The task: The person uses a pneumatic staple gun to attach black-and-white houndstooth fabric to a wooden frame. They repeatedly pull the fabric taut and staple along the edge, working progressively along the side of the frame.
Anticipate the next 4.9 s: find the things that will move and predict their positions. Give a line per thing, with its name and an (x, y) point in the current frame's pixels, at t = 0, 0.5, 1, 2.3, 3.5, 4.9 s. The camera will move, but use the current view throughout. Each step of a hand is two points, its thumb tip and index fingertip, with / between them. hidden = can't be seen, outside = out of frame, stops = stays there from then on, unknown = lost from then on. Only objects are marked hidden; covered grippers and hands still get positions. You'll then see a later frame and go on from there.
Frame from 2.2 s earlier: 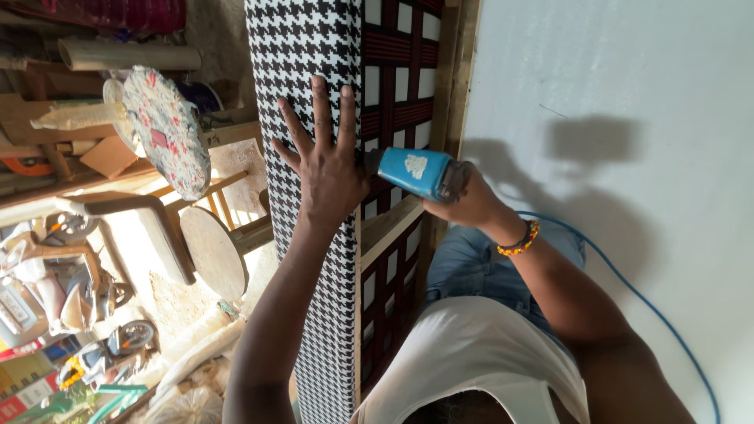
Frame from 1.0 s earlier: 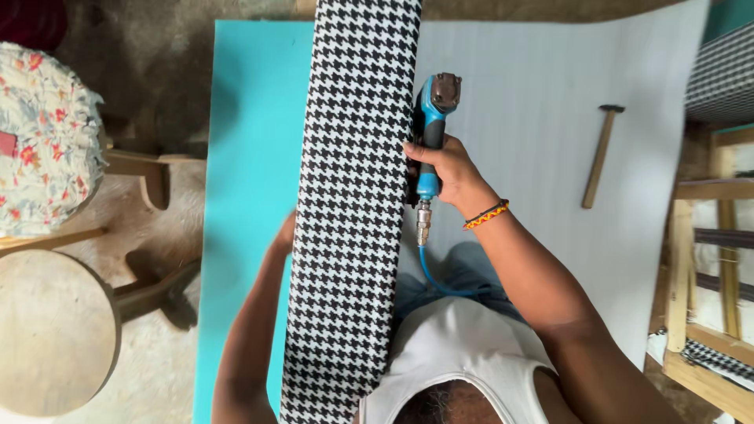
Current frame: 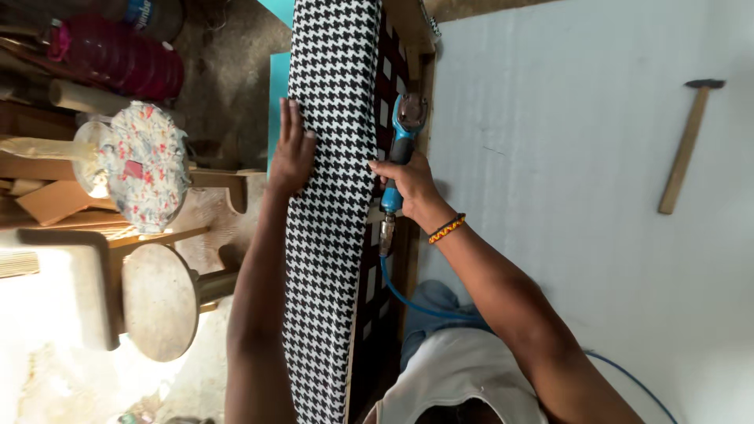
blue pneumatic staple gun: (403, 141) (400, 152) (422, 155) (436, 184) (415, 192) (405, 207)
houndstooth fabric on wooden frame: (330, 200) (322, 201) (325, 199) (330, 228) (340, 263) (322, 252)
left hand: (309, 127)/(291, 94) (366, 160)/(367, 125) (366, 166)/(361, 119) (388, 171)/(358, 115) (357, 192)/(347, 158) (361, 224)/(354, 186)
right hand: (371, 165)/(383, 163) (379, 175)/(387, 165) (422, 184)/(422, 173) (411, 216)/(421, 201) (389, 215)/(398, 208) (408, 236)/(406, 218)

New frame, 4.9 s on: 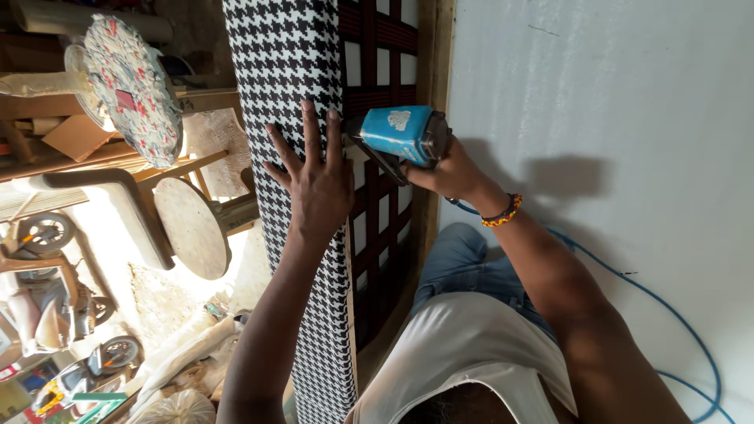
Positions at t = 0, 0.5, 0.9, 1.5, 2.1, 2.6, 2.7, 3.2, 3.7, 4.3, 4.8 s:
blue pneumatic staple gun: (401, 135) (394, 181) (469, 124) (399, 169) (405, 194) (393, 201) (388, 202) (394, 174) (401, 167) (404, 161) (400, 158)
houndstooth fabric on wooden frame: (304, 200) (304, 210) (302, 221) (340, 226) (352, 223) (340, 240) (342, 241) (342, 228) (355, 217) (336, 223) (322, 237)
left hand: (347, 162)/(333, 115) (353, 171)/(328, 115) (354, 169)/(328, 113) (278, 179)/(291, 155) (289, 185)/(287, 137) (382, 260)/(370, 239) (387, 252)/(380, 244) (385, 250)/(382, 250) (349, 189)/(354, 182) (317, 156)/(291, 118) (356, 192)/(353, 152)
right hand: (407, 172)/(403, 149) (406, 208)/(407, 202) (457, 159)/(479, 134) (385, 182)/(387, 185) (390, 186)/(387, 180) (381, 213)/(391, 217) (376, 215)/(386, 219) (380, 178)/(377, 172) (389, 169)/(380, 164) (380, 178)/(380, 186) (374, 188)/(376, 199)

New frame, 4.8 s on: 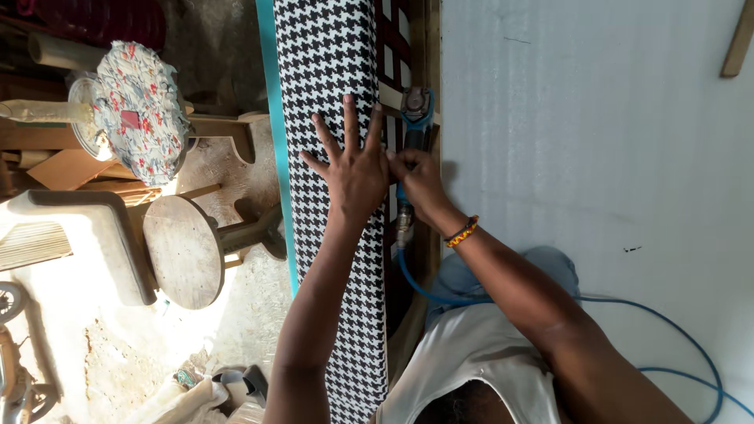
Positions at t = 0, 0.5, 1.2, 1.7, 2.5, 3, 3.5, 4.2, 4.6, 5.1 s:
blue pneumatic staple gun: (415, 127) (469, 131) (419, 161) (416, 182) (428, 194) (417, 201) (423, 206) (413, 174) (423, 165) (431, 166)
houndstooth fabric on wooden frame: (342, 206) (338, 206) (332, 211) (331, 217) (342, 238) (368, 241) (372, 255) (381, 244) (382, 251) (376, 245)
left hand: (380, 147)/(377, 109) (373, 156)/(377, 112) (377, 169)/(361, 117) (353, 177)/(357, 116) (400, 147)/(363, 92) (304, 217)/(326, 189) (332, 215)/(313, 191) (441, 232)/(435, 231) (404, 219)/(405, 221) (326, 150)/(307, 118)
right hand: (391, 158)/(392, 172) (465, 165)/(485, 131) (430, 191)/(426, 175) (431, 210)/(430, 199) (414, 217)/(415, 221) (401, 203)/(400, 201) (396, 185)/(394, 181) (404, 171)/(396, 184) (412, 170)/(409, 193) (410, 174)/(425, 204)

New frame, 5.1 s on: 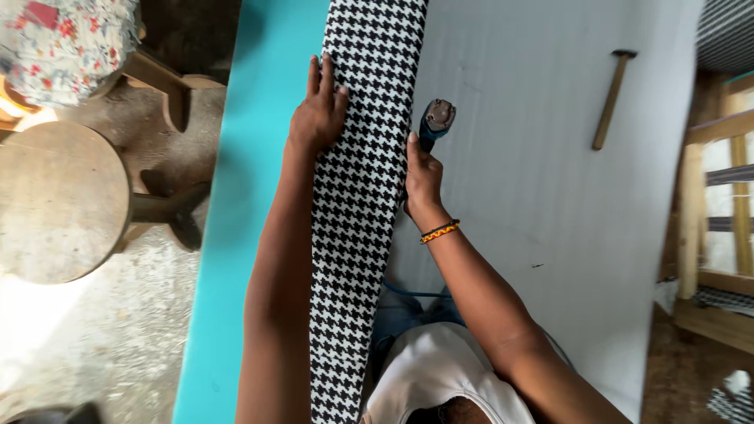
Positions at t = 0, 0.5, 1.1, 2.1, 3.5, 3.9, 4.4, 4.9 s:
blue pneumatic staple gun: (432, 130) (423, 141) (454, 169) (408, 209) (412, 221) (416, 216) (420, 177) (411, 183)
houndstooth fabric on wooden frame: (359, 200) (337, 220) (333, 213) (329, 232) (344, 254) (351, 255) (348, 239) (338, 251)
left hand: (342, 87)/(323, 57) (394, 150)/(392, 116) (376, 166)/(393, 130) (344, 182)/(365, 131) (295, 189)/(315, 165) (313, 186)/(311, 154) (310, 131)/(305, 104) (386, 192)/(377, 153)
right hand: (412, 132)/(416, 167) (399, 151)/(387, 177) (451, 192)/(465, 169) (417, 224)/(419, 214) (403, 215)/(392, 215) (403, 217)/(397, 217) (403, 175)/(399, 203) (391, 192)/(389, 225)

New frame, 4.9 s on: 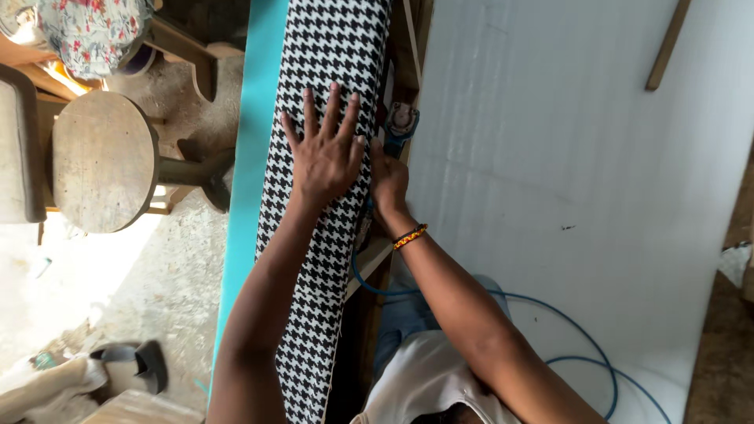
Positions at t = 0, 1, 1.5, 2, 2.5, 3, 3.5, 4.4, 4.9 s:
blue pneumatic staple gun: (399, 130) (412, 152) (399, 176) (396, 182) (432, 193) (396, 213) (397, 213) (387, 183) (367, 187)
houndstooth fabric on wooden frame: (320, 200) (311, 207) (302, 221) (301, 230) (311, 237) (328, 254) (336, 272) (312, 258) (297, 255)
left hand: (364, 136)/(354, 94) (358, 161)/(355, 117) (329, 171)/(348, 120) (332, 176)/(346, 118) (377, 146)/(349, 91) (273, 226)/(290, 213) (280, 218)/(302, 195) (288, 146)/(272, 112) (343, 198)/(340, 159)
right hand: (378, 140)/(379, 176) (416, 177)/(416, 152) (400, 203)/(396, 183) (402, 208)/(402, 194) (406, 214)/(411, 215) (379, 210)/(382, 218) (386, 206)/(382, 196) (368, 189)/(379, 225) (351, 194)/(355, 232)

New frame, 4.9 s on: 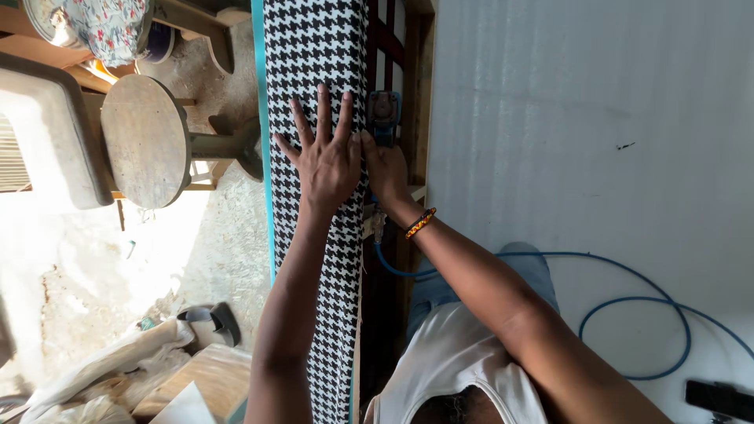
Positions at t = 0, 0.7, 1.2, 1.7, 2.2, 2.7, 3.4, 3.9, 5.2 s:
blue pneumatic staple gun: (383, 124) (431, 134) (416, 127) (400, 157) (400, 185) (423, 162) (416, 168) (410, 162) (399, 171)
houndstooth fabric on wooden frame: (320, 200) (316, 189) (313, 189) (311, 190) (311, 202) (316, 206) (353, 207) (357, 200) (349, 226)
left hand: (357, 136)/(347, 94) (356, 152)/(362, 111) (359, 159)/(347, 113) (361, 164)/(345, 109) (333, 177)/(339, 112) (385, 168)/(351, 98) (302, 167)/(294, 146) (312, 162)/(297, 142) (313, 174)/(283, 150)
right hand: (367, 134)/(378, 174) (429, 176)/(437, 143) (423, 162)/(420, 137) (412, 185)/(409, 172) (417, 208)/(419, 198) (398, 206)/(408, 203) (396, 174)/(402, 179) (398, 161)/(396, 165) (392, 171)/(384, 173)

